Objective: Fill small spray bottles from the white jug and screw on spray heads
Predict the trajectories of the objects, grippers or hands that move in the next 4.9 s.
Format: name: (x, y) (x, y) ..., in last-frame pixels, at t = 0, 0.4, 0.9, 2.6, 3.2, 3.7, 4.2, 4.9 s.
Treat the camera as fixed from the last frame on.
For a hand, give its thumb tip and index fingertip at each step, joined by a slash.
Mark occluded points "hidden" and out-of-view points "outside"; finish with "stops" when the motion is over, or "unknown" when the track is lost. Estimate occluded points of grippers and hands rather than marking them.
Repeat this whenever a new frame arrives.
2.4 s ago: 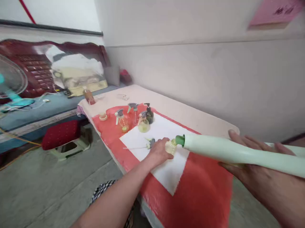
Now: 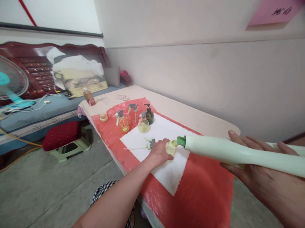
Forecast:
white detergent jug with green spout: (260, 158) (260, 158) (260, 157) hidden (258, 157) (257, 156) (257, 156) (245, 154)
ribbed clear yellow bottle: (170, 149) (170, 150) (170, 149) (171, 150) (171, 150) (170, 147) (164, 153) (164, 153)
left hand: (174, 159)/(171, 142) (173, 159)/(170, 142) (174, 159)/(170, 142) (173, 159)/(171, 142) (174, 160)/(171, 143) (175, 155)/(170, 139) (165, 158)/(165, 137) (147, 145)/(150, 144)
right hand: (243, 157)/(232, 135) (239, 159)/(226, 139) (240, 159)/(229, 138) unknown

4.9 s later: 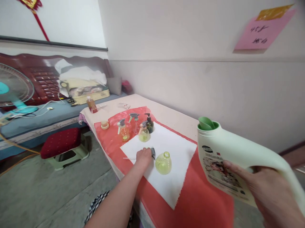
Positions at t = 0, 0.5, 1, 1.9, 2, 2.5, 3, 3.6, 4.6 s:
white detergent jug with green spout: (238, 166) (176, 130) (172, 128) stops
ribbed clear yellow bottle: (163, 163) (163, 163) (163, 163) (170, 160) (173, 161) (183, 168) (181, 174) (179, 177) (182, 183)
grey and pale green spray head: (152, 153) (149, 132) (134, 124) (156, 131) (165, 135) (183, 142) (183, 141) (181, 142) (176, 143)
left hand: (147, 154)/(150, 153) (152, 139)/(151, 135) (144, 129)/(143, 129) (162, 139)/(160, 135) (170, 144)/(168, 139) (182, 152)/(181, 146) (177, 147)/(179, 145) (175, 146)/(177, 145) (174, 146)/(176, 147)
right hand: (223, 158)/(236, 165) (174, 130)/(178, 127) unknown

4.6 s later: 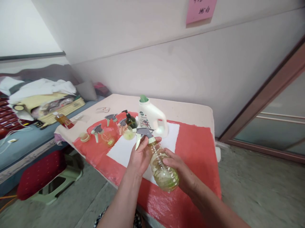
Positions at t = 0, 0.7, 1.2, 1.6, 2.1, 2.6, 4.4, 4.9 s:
ribbed clear yellow bottle: (163, 170) (160, 173) (158, 162) (162, 168) (158, 163) (158, 164) (186, 125) (186, 125)
grey and pale green spray head: (145, 134) (147, 134) (138, 133) (141, 132) (147, 129) (145, 131) (192, 110) (192, 110)
round clear yellow bottle: (129, 132) (129, 132) (129, 132) (129, 132) (129, 132) (129, 132) (129, 132) (140, 142)
grey and pink spray head: (122, 124) (122, 124) (122, 124) (122, 124) (122, 124) (122, 124) (122, 124) (138, 130)
left hand: (148, 137)/(151, 137) (148, 138)/(155, 138) (145, 135)/(144, 136) (144, 135)/(150, 135) (145, 135)/(153, 136) (146, 136)/(148, 136) (143, 137)/(144, 137) unknown

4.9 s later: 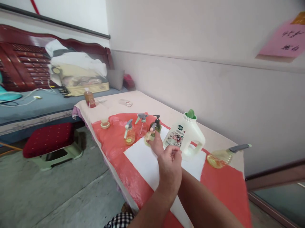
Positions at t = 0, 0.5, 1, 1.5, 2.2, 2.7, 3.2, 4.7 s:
round clear yellow bottle: (164, 156) (183, 181) (204, 188) (205, 185) (204, 190) (188, 187) (187, 189) (176, 181)
grey and pink spray head: (175, 144) (207, 169) (243, 177) (217, 155) (205, 151) (185, 156) (182, 153) (152, 138)

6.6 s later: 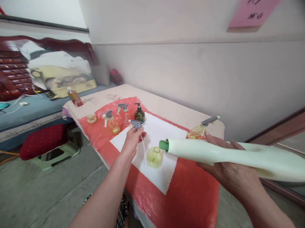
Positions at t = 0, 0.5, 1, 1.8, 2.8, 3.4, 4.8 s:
right hand: (198, 158)/(205, 136) (200, 157)/(195, 143) (198, 157)/(195, 141) (200, 156)/(195, 141) (197, 156)/(197, 137) stops

